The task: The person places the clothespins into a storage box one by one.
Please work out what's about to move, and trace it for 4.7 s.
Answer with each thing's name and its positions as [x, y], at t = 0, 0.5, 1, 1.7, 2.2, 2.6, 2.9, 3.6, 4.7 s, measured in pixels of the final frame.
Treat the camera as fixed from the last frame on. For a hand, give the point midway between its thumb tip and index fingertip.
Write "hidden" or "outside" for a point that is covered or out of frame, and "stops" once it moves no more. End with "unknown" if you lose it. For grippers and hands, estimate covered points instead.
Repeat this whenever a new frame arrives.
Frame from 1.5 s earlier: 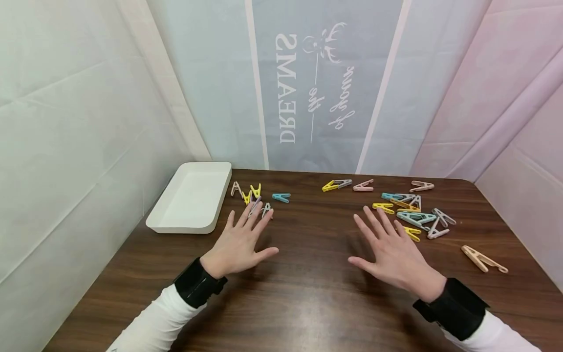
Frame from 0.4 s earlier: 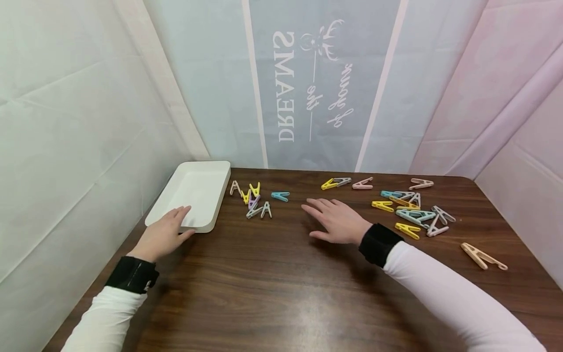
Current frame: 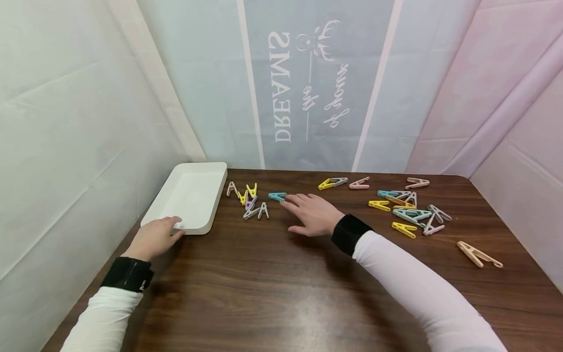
white rectangular plastic tray: [186, 197] [186, 199] [188, 207] [190, 219] [198, 225] [207, 234] [210, 239] [237, 250] [324, 243]
left hand: [182, 230] [185, 238] [216, 240] [228, 246] [219, 238] [189, 215] [183, 211] [200, 229] [271, 237]
right hand: [289, 217] [261, 213] [245, 223] [245, 229] [251, 232] [263, 238] [270, 242] [304, 241] [380, 225]

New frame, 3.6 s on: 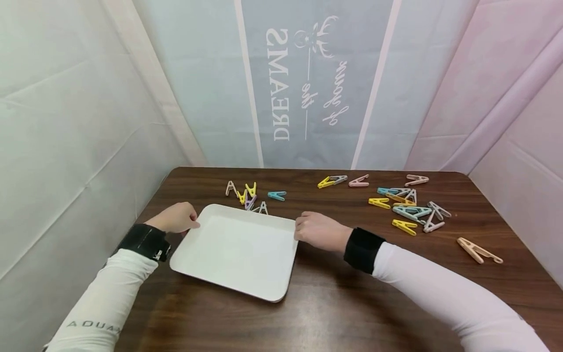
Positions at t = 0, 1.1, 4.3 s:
white rectangular plastic tray: [238, 250] [326, 242] [338, 238]
large peach clothespin: [476, 250] hidden [439, 223]
left hand: [199, 230] [272, 236] [283, 231]
right hand: [305, 240] [381, 223] [450, 228]

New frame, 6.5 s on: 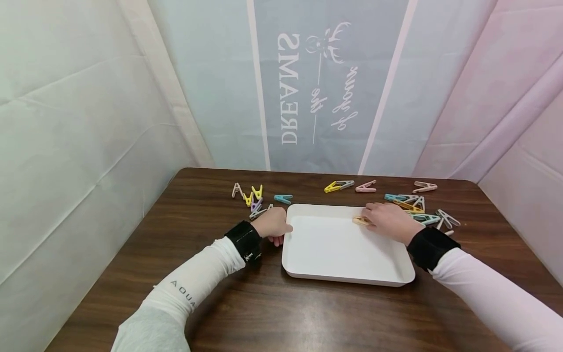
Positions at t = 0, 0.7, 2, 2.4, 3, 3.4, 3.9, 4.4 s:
gray clothespin: [448, 218] [448, 218] hidden [447, 216] [409, 201] [384, 212] [378, 224] [375, 225]
right hand: [372, 226] [437, 197] unknown

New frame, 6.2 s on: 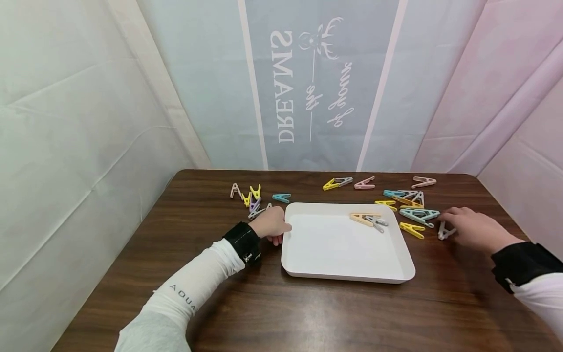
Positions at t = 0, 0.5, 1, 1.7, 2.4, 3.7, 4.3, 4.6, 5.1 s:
light gray clothespin: [445, 233] [446, 232] [446, 230] [431, 205] [365, 204] [335, 219] [332, 221] [335, 217] [337, 217]
right hand: [454, 232] [461, 237] [465, 239] [448, 214] [378, 210] [348, 224] [342, 224] [346, 221] [369, 200]

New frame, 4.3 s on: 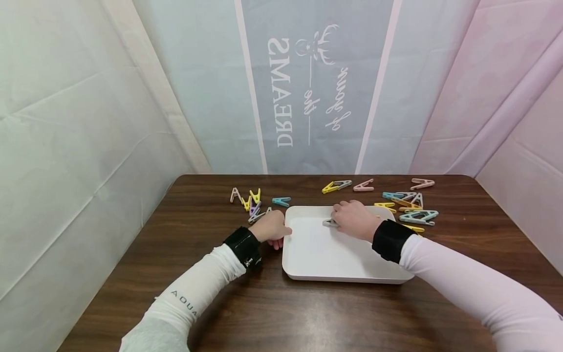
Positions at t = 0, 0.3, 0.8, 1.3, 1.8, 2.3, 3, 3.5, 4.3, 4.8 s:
yellow clothespin: [417, 230] [417, 230] [417, 230] [417, 230] [417, 230] [411, 230] [413, 229] [395, 207] [354, 223] [352, 225]
right hand: [342, 227] [345, 224] [368, 202] [426, 217] [429, 234] [429, 237] [431, 235] [410, 215] [367, 228] [364, 231]

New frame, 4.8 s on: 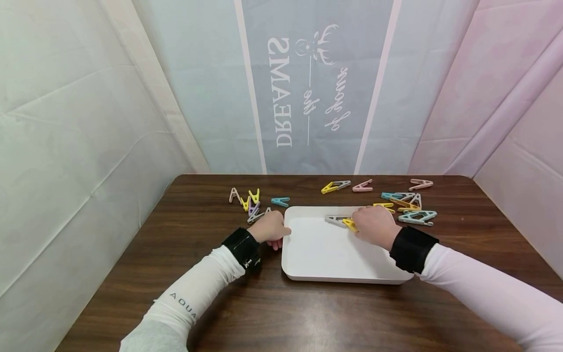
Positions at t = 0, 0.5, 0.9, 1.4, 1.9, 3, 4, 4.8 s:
pale teal clothespin: [411, 219] [411, 219] [411, 219] [411, 219] [410, 219] [407, 218] [401, 204] [367, 232]
right hand: [363, 232] [365, 228] [392, 200] [429, 210] [425, 224] [422, 226] [413, 213] [379, 240]

